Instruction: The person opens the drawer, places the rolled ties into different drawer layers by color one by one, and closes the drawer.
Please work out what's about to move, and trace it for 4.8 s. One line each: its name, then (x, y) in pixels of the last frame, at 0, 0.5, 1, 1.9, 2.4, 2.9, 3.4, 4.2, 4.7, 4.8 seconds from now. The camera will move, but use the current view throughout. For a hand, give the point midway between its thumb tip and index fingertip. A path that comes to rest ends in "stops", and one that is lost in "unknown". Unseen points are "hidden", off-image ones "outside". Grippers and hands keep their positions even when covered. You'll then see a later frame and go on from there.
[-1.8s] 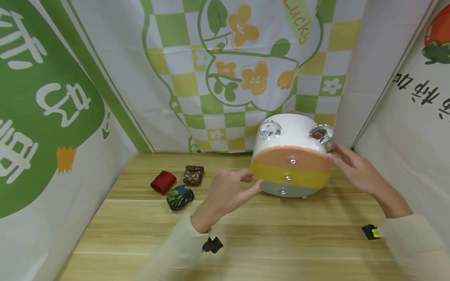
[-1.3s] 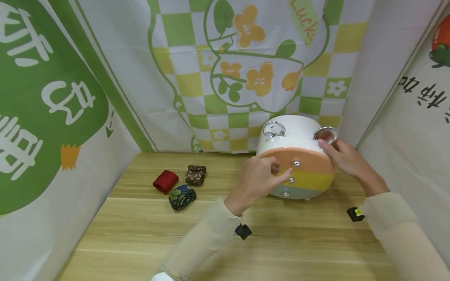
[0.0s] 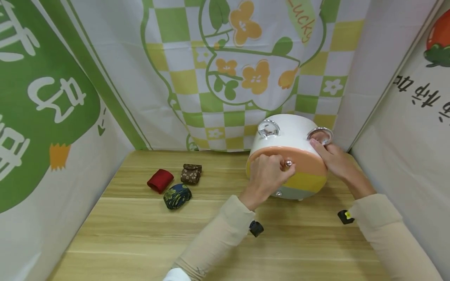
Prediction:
orange drawer with silver knob: (290, 160) (289, 163) (289, 169) (289, 181) (288, 183) stops
left hand: (279, 168) (279, 172) (279, 179) (279, 192) (279, 195) (279, 197) (258, 199) (189, 186) (154, 178) (152, 178)

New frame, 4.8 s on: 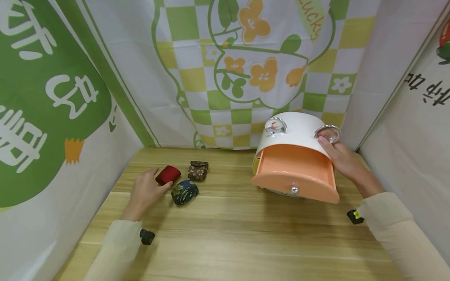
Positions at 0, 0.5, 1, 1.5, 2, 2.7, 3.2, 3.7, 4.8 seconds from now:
red rolled tie: (168, 176) (169, 175) (168, 175) (163, 173) (159, 174) (181, 169) (207, 160) (227, 152) (272, 153)
left hand: (160, 174) (163, 177) (162, 177) (157, 176) (154, 177) (174, 172) (200, 162) (220, 154) (261, 155)

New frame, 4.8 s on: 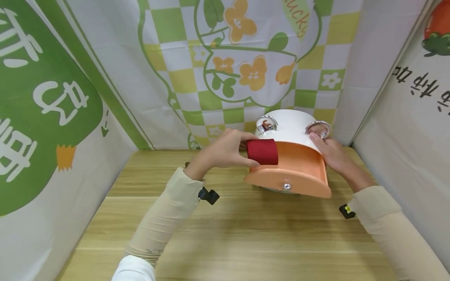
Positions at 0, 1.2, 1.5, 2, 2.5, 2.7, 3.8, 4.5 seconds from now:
red rolled tie: (262, 151) (275, 158) (278, 159) (277, 160) (277, 162) (275, 158) stops
left hand: (253, 154) (268, 160) (271, 162) (272, 164) (269, 160) (264, 156) (263, 197) (275, 195)

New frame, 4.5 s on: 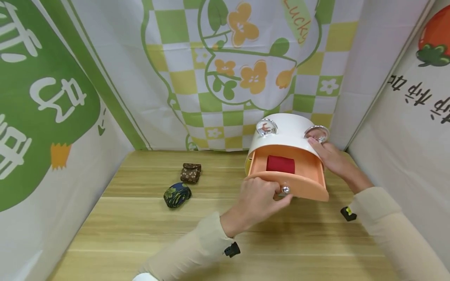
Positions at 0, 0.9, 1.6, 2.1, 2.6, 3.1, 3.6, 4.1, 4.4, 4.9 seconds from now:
orange drawer with silver knob: (287, 183) (287, 174) (286, 164) (287, 160) stops
left hand: (274, 197) (272, 185) (272, 175) (274, 170) (275, 167) (272, 175) (268, 184) (271, 181) (272, 182) (271, 185)

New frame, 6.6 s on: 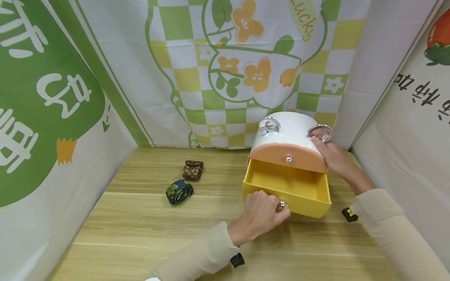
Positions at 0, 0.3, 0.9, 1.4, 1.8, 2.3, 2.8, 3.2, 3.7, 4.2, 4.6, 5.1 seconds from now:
brown floral rolled tie: (193, 170) (193, 170) (193, 170) (193, 170) (193, 170) (193, 170) (194, 168) (194, 169) (191, 167) (191, 165) (198, 162) (214, 158)
left hand: (271, 208) (270, 209) (268, 213) (243, 207) (215, 188) (185, 172) (188, 174) (188, 173) (181, 170) (182, 168) (188, 161) (203, 157)

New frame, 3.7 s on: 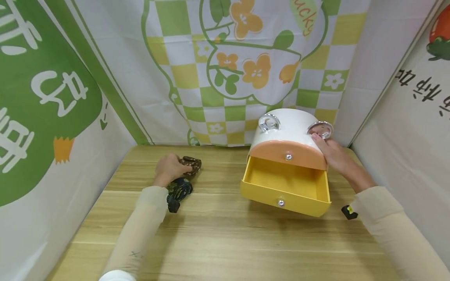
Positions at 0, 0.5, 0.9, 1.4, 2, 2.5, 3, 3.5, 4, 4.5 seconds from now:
brown floral rolled tie: (191, 165) (190, 163) (197, 160) (213, 157) (239, 156) (255, 159) (265, 164) (273, 172) (279, 179) (281, 179)
left hand: (180, 168) (181, 166) (187, 159) (202, 155) (228, 157) (242, 161) (255, 162) (262, 172) (267, 180) (268, 181)

